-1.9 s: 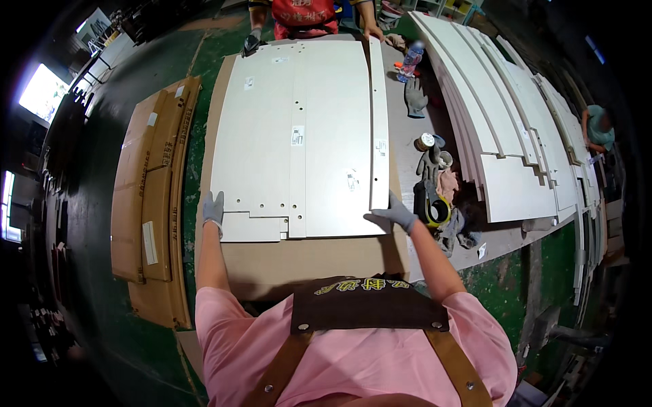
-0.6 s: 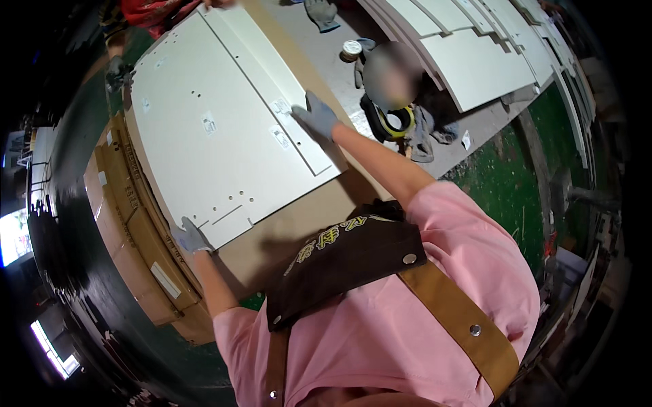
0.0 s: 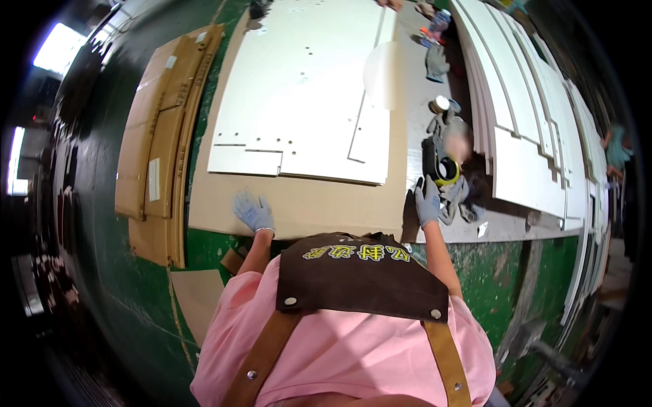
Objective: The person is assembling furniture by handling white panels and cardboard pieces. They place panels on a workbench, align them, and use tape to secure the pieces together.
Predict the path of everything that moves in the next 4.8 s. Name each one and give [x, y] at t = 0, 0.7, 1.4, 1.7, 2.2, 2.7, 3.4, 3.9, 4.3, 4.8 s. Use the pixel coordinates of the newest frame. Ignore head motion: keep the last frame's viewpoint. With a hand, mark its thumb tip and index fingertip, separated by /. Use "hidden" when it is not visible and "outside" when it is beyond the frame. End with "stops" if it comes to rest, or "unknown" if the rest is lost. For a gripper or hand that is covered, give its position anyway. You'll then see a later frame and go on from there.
long white board with label: [512, 71] [512, 71] [512, 71] [512, 71] [512, 71] [512, 71] [512, 71] [512, 71] [512, 71] [527, 77]
left hand: [262, 196]/[245, 188] [261, 194]/[247, 187] [262, 193]/[248, 187] [262, 194]/[247, 188] [259, 190]/[243, 184] [258, 191]/[242, 184] [258, 193]/[242, 186] [335, 181]/[334, 169] [466, 129]/[470, 122] [473, 102]/[453, 96]
right hand: [418, 188]/[427, 176] [392, 209]/[400, 194] [393, 208]/[400, 193] [391, 210]/[398, 195] [388, 208]/[397, 193] [387, 208]/[396, 193] [392, 205]/[399, 192] [460, 171]/[467, 160] [499, 129]/[509, 117] [522, 129]/[522, 123]

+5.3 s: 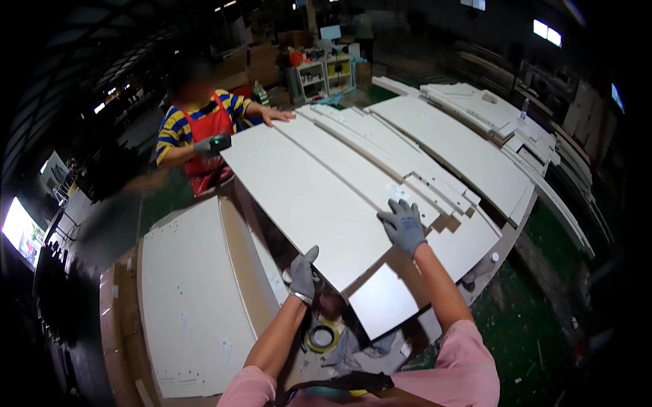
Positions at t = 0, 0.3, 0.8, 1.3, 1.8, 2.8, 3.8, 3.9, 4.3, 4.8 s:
large white panel: [311, 198] [286, 228] [248, 260] [234, 271] [206, 273] [153, 341] [184, 346] [184, 347] [179, 329] [184, 340]
long white board with label: [351, 166] [356, 169] [340, 191] stops
left hand: [314, 248]/[310, 262] [254, 281]/[265, 277] [174, 311]/[188, 309] [210, 334]/[222, 338] [243, 339]/[256, 344] [113, 378]/[120, 372] [165, 363]/[165, 359] [164, 362]/[164, 358] [162, 366]/[163, 361] outside
right hand: [385, 222]/[381, 215] [392, 224]/[388, 213] [404, 284]/[400, 278] [354, 281]/[345, 277] [199, 355]/[214, 352] [269, 355]/[287, 339] [273, 349]/[296, 352] [273, 348]/[296, 351] [273, 351]/[293, 347] [305, 377]/[312, 370]

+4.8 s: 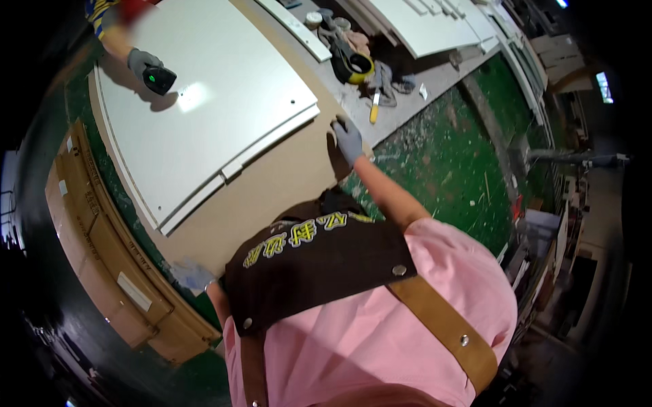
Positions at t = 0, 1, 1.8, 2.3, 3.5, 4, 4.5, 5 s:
large plain cardboard sheet: [260, 198] [260, 198] [260, 198] [260, 198] [267, 195] [272, 196] [272, 198] [277, 205]
yellow utility knife: [375, 108] [377, 105] [378, 109] [376, 106] [271, 196] [202, 243] [178, 257] [213, 227]
left hand: [184, 268]/[175, 270] [246, 240]/[254, 225] [293, 210]/[304, 200] [293, 225]/[300, 211] [359, 232]/[356, 216] [362, 219]/[360, 215] [364, 226]/[359, 223] [364, 233]/[360, 227]
right hand: [336, 128]/[337, 122] [372, 110]/[377, 98] [371, 116]/[370, 103] [371, 116]/[369, 97] [265, 180]/[247, 179] [200, 228]/[186, 223] [172, 243]/[168, 244] [209, 209]/[200, 211]

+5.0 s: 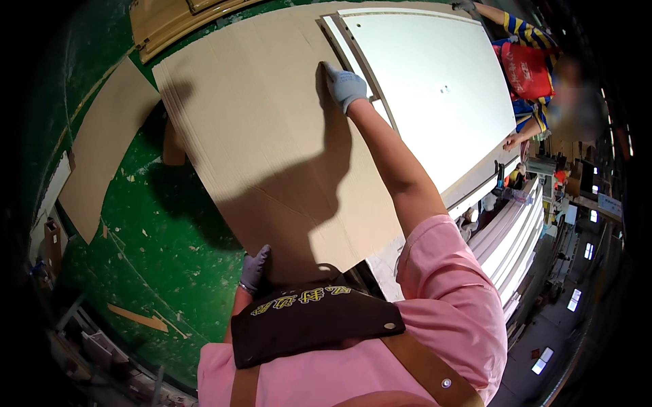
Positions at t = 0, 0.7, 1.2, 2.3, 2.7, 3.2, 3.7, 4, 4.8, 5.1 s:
large plain cardboard sheet: [290, 148] [303, 149] [367, 124] stops
plain cardboard offcut: hidden hidden [289, 182] [142, 227] [140, 152] [137, 194] [138, 236] stops
yellow utility knife: [328, 69] [378, 184] [399, 234] [407, 252] stops
cardboard sheet with printed characters: [107, 137] [107, 137] [107, 137] [107, 137] [107, 137] [107, 137] [107, 137] [107, 137] [130, 102] [110, 66]
left hand: [267, 246]/[269, 241] [258, 249]/[259, 237] [227, 250]/[237, 235] [141, 224]/[141, 229] [139, 220]/[139, 222] [171, 244]/[171, 248] [131, 141]/[127, 141] [136, 132]/[134, 131] [138, 129]/[134, 130] [133, 123]/[116, 132]
right hand: [327, 72]/[324, 64] [375, 185]/[371, 172] [392, 238]/[395, 224] [213, 195]/[209, 172] [203, 128]/[203, 114] [182, 70]/[186, 71] [156, 85]/[160, 86] [161, 89]/[164, 89] [147, 114]/[150, 115] [117, 84]/[119, 85]

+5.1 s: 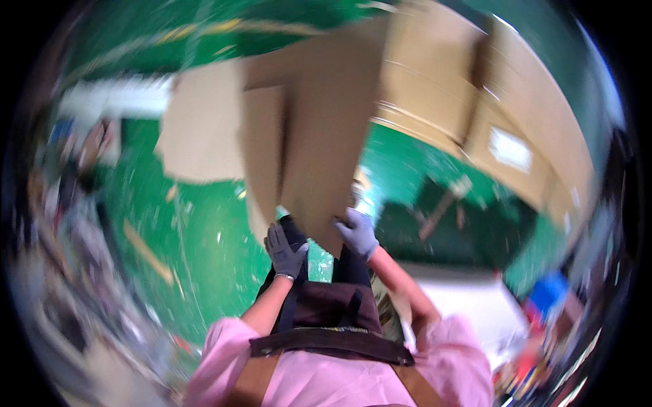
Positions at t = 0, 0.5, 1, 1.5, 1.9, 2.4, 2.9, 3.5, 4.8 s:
yellow utility knife: [378, 401] [378, 401] [378, 401] [378, 401] [378, 401] [378, 401] [378, 401] [378, 401] [405, 404]
cardboard sheet with printed characters: [326, 122] outside outside [559, 354] outside outside [444, 391] stops
left hand: [306, 245]/[277, 226] [307, 228]/[310, 198] outside unknown
right hand: [330, 222]/[329, 214] outside outside [416, 392]/[422, 378] outside/[430, 404] outside/[409, 406] [427, 385]/[428, 382] [394, 389]/[398, 391] [401, 400]/[404, 396]

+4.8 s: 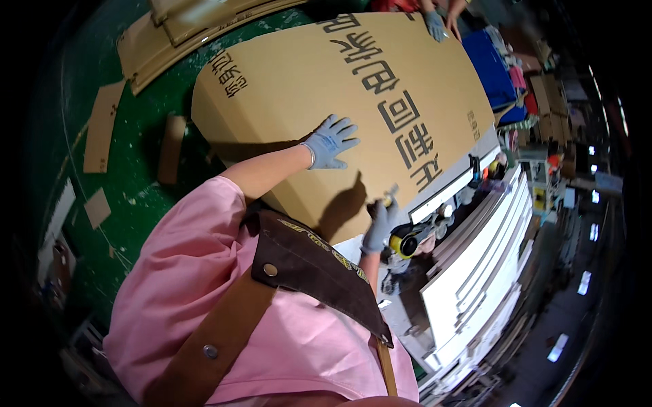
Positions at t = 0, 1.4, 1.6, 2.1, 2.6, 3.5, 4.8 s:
yellow utility knife: [387, 199] [365, 213] [369, 226] [377, 252] [380, 253] [380, 256] hidden
cardboard sheet with printed characters: [367, 107] [367, 111] [387, 127] [387, 127] [387, 127] [383, 86] [373, 74]
printed cardboard offcut strip: hidden [269, 149] [280, 153] [269, 154] [185, 161] hidden [196, 65]
left hand: [344, 163]/[356, 139] [294, 118]/[295, 107] [295, 122]/[301, 107] [289, 142]/[291, 121] [174, 186]/[168, 180] [344, 44]/[341, 24] [346, 45]/[337, 38]
right hand: [381, 204]/[382, 198] [366, 220]/[368, 217] [372, 301]/[374, 303] [370, 252]/[375, 251] [374, 255]/[377, 254] [398, 162]/[418, 177] [356, 34]/[358, 26]

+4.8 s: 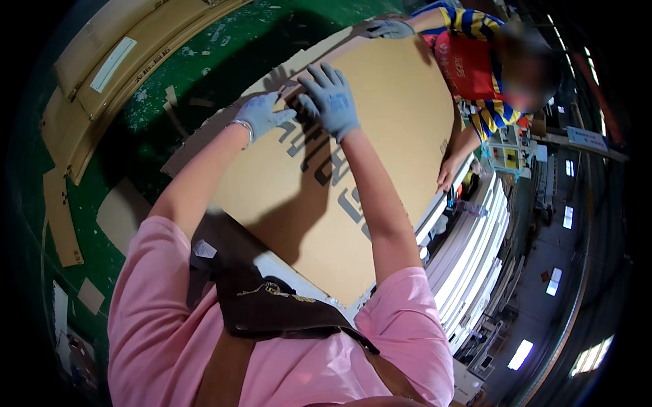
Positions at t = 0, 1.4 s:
large plain cardboard sheet: [204, 137] [262, 99]
cardboard sheet with printed characters: [336, 168] [322, 158]
left hand: [293, 114]/[279, 96] [252, 120]/[249, 110]
right hand: [305, 98]/[306, 82] [295, 77]/[298, 77]

